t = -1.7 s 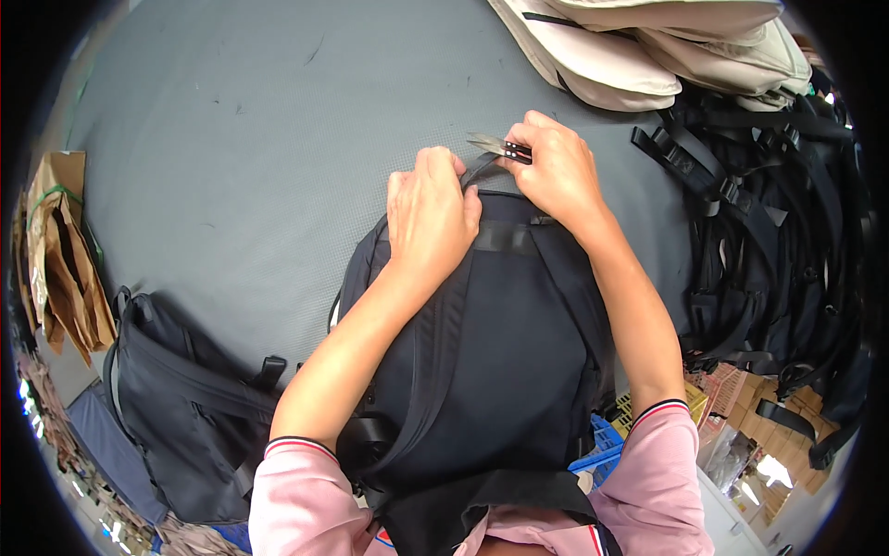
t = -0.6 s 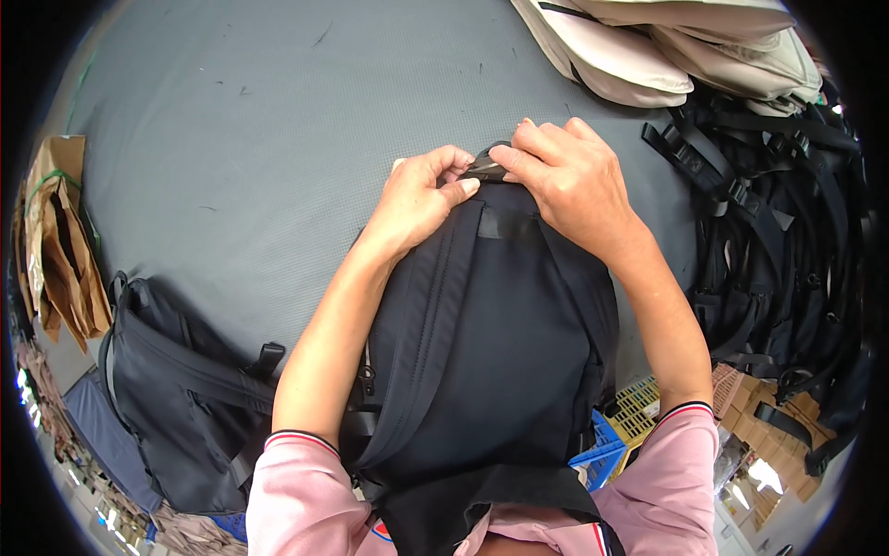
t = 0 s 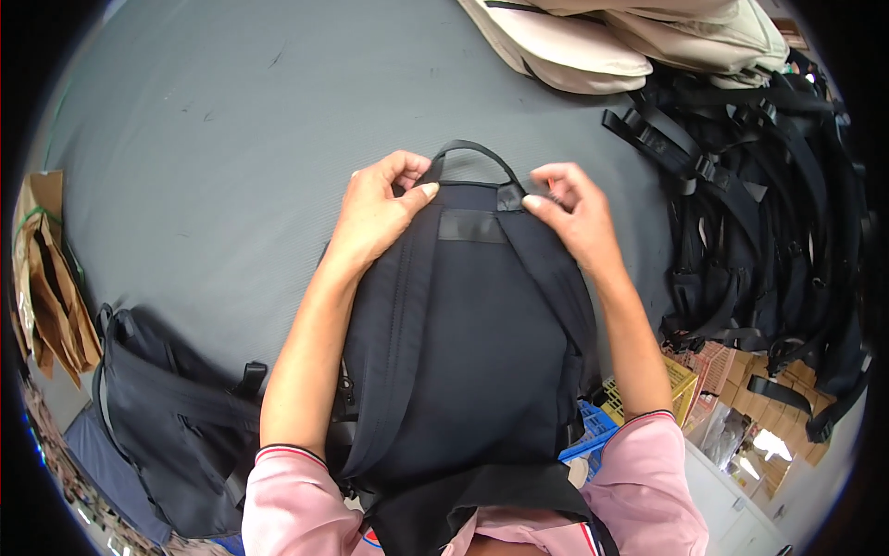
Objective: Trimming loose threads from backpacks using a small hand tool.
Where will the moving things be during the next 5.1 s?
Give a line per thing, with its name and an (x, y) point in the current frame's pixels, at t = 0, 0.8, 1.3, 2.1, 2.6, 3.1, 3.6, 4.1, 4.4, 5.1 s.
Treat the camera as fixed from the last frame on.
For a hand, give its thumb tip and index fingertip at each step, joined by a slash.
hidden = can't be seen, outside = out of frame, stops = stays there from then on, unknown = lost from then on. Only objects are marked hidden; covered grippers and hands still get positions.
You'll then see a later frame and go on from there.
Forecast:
black backpack with cream lining: (465, 334) (461, 338) (474, 434) (450, 464) (442, 455) stops
thread snips with orange cord: (492, 179) (531, 186) (638, 247) (518, 438) (541, 459) (541, 458) (527, 451) (547, 449) (528, 441) (526, 439)
left hand: (432, 188)/(428, 169) (491, 223)/(478, 185) (548, 347)/(549, 265) (474, 428)/(493, 409) (475, 414)/(488, 402) (478, 438)/(489, 416) (491, 425)/(492, 414) stops
right hand: (525, 205)/(537, 182) (509, 184)/(520, 192) (607, 257)/(596, 279) (522, 418)/(520, 430) (531, 434)/(533, 443) (512, 454)/(523, 438) (507, 429)/(508, 434) (536, 450)/(553, 443) (528, 444)/(536, 443) (527, 443)/(534, 441)

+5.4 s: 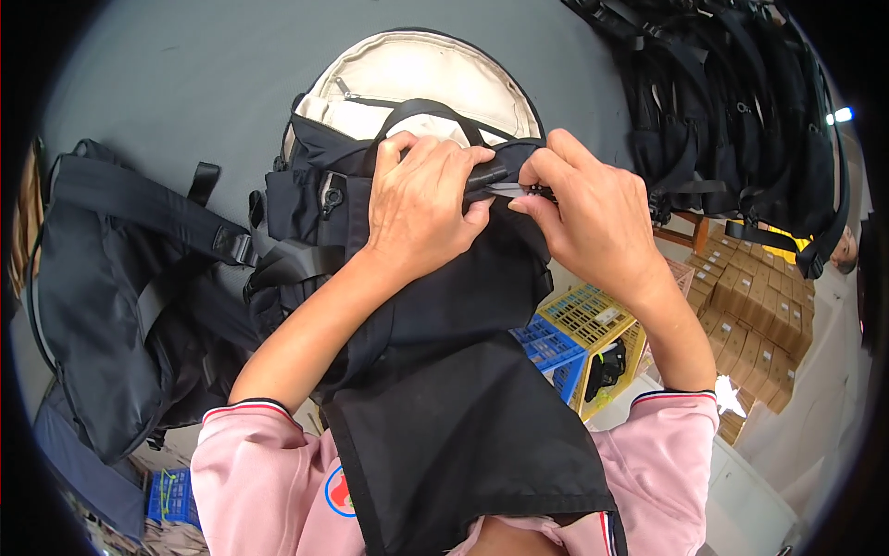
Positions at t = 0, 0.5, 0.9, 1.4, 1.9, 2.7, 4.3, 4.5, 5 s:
black backpack with cream lining: (411, 247) (409, 249) (410, 249) (411, 247) (414, 247) (413, 247) (434, 232) (433, 227) (427, 216)
thread snips with orange cord: (525, 190) (534, 192) (539, 187) (540, 184) (538, 188) (535, 191) (555, 197) (550, 184) (536, 171)
left hand: (475, 197)/(485, 157) (486, 199)/(496, 157) (486, 205)/(495, 163) (487, 200)/(494, 160) (487, 201)/(492, 162) (484, 202)/(492, 161) (487, 196)/(474, 174) (487, 192)/(476, 177) (492, 178)/(484, 154)
right hand: (524, 199)/(544, 186) (537, 204)/(555, 188) (542, 205)/(554, 179) (544, 198)/(554, 175) (535, 201)/(550, 182) (533, 202)/(549, 185) (526, 189)/(536, 174) (534, 192)/(547, 171) (532, 179)/(546, 160)

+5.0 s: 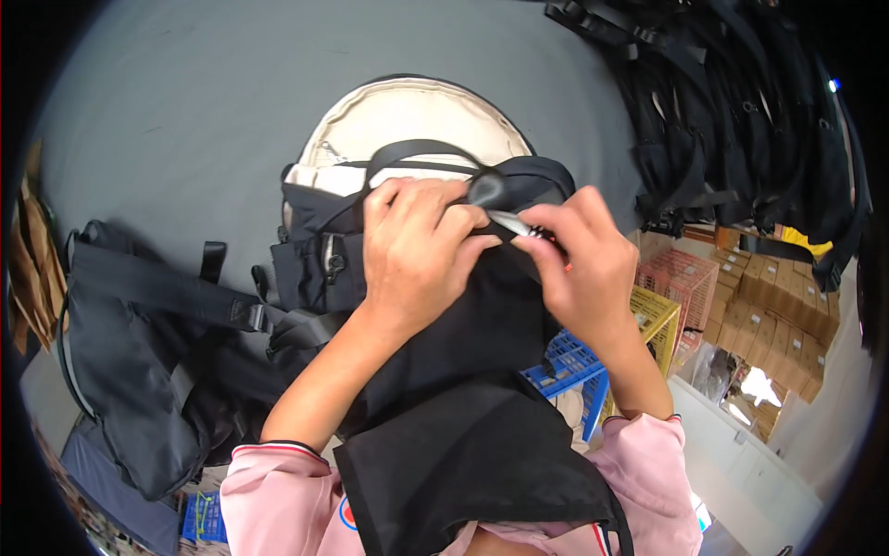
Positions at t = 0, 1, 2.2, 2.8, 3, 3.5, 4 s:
black backpack with cream lining: (424, 285) (426, 270) (426, 255) (468, 244) (506, 252) (447, 220) (441, 217)
thread snips with orange cord: (528, 229) (433, 261) hidden (601, 251) (700, 248) (586, 132) hidden
left hand: (486, 237)/(473, 219) (394, 162)/(378, 174) (300, 112)/(286, 73) (270, 335)/(339, 257) outside/(343, 2) (338, 37)/(342, 57) (291, 152)/(304, 145)
right hand: (525, 237)/(536, 218) (406, 268)/(407, 236) (461, 271)/(463, 228) (579, 258)/(578, 252) (664, 259)/(659, 242) (558, 129)/(566, 134) (644, 169)/(636, 158)

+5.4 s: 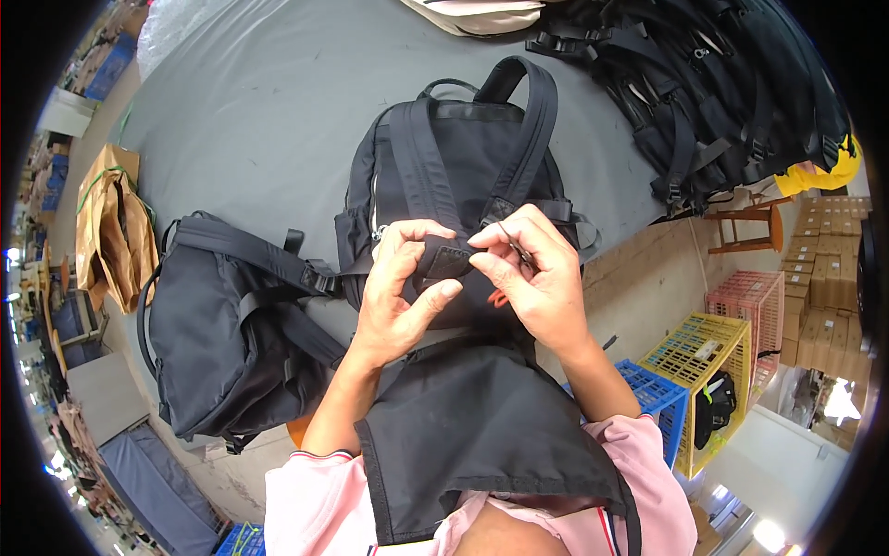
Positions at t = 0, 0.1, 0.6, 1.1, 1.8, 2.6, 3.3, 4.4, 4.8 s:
thread snips with orange cord: (518, 249) (508, 247) (496, 266) (520, 258) (508, 283) (500, 283) (546, 281) (509, 278) (512, 275)
left hand: (462, 291)/(448, 253) (461, 293)/(446, 259) (445, 299)/(436, 275) (459, 295)/(446, 268) (460, 290)/(451, 260) (461, 289)/(448, 266) (474, 281)/(469, 251) (481, 301)/(469, 271) (426, 267)/(416, 257)
right hand: (476, 253)/(479, 243) (475, 255)/(481, 247) (469, 274)/(479, 273) (491, 265)/(490, 237) (494, 296)/(501, 252) (482, 299)/(488, 261) (521, 287)/(543, 255) (509, 288)/(507, 257) (498, 290)/(503, 265)

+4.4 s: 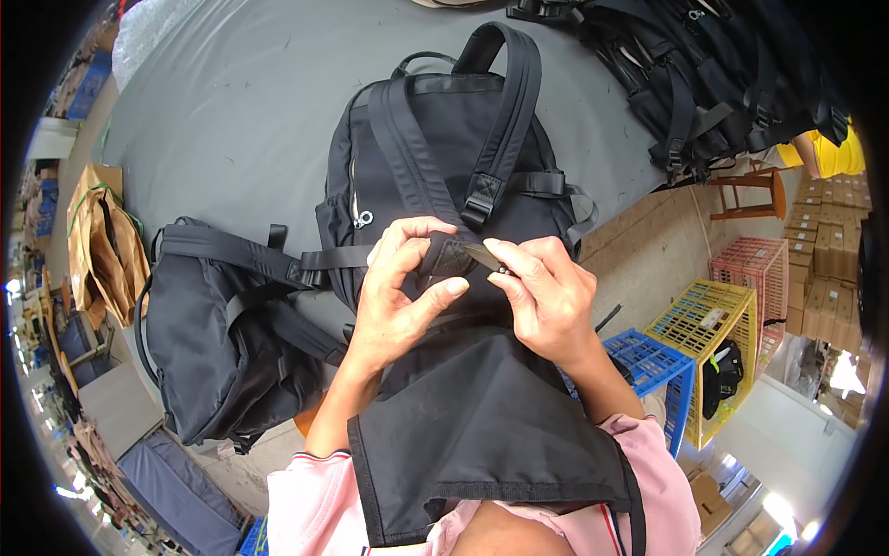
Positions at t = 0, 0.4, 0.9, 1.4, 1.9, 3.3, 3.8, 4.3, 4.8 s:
black backpack with cream lining: (444, 190) (441, 194) (432, 189) (427, 194) (417, 193) (428, 193) (428, 195) (402, 195) (413, 192)
thread snips with orange cord: (497, 263) (502, 257) (437, 234) (440, 193) (477, 256) (485, 264) (469, 224) (465, 248) (474, 263)
left hand: (468, 289)/(453, 257) (406, 257)/(395, 246) (401, 288)/(405, 276) (453, 292)/(429, 262) (419, 277)/(420, 243) (309, 210)/(311, 203) (401, 223)/(397, 209) (392, 260)/(404, 242) (422, 270)/(432, 248)
right hand: (498, 272)/(493, 241) (487, 274)/(491, 247) (413, 226)/(389, 234) (420, 200)/(402, 215) (474, 271)/(465, 241) (482, 264)/(470, 239) (452, 226)/(446, 208) (447, 256)/(452, 218) (465, 265)/(462, 241)

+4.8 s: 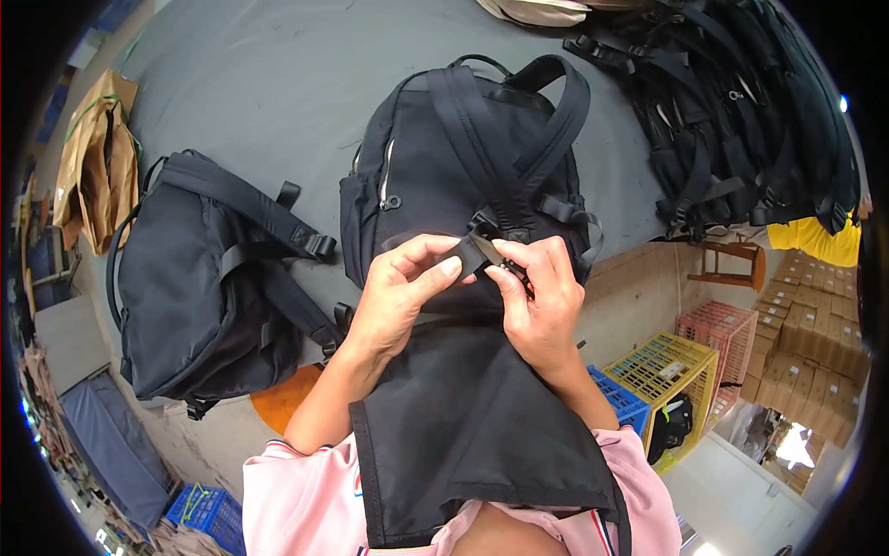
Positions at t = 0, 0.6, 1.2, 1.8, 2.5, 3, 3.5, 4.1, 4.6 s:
black backpack with cream lining: (465, 183) (464, 183) (465, 186) (456, 187) (451, 200) (491, 164) (507, 149) (547, 175) (533, 207)
thread snips with orange cord: (508, 265) (513, 246) (503, 259) (532, 282) (432, 328) (530, 296) (558, 285) (611, 317) (599, 305)
left hand: (457, 261)/(467, 243) (456, 268)/(451, 247) (457, 273)/(450, 242) (491, 313)/(485, 250) (388, 265)/(363, 270) (455, 243)/(461, 237) (505, 245)/(498, 248) (535, 273)/(574, 242) (554, 279)/(545, 263)
right hand: (497, 266)/(504, 242) (501, 257)/(510, 227) (481, 267)/(491, 231) (508, 286)/(522, 256) (436, 328)/(424, 302) (499, 283)/(514, 253) (546, 269)/(555, 236) (594, 279)/(609, 277) (568, 279)/(591, 281)

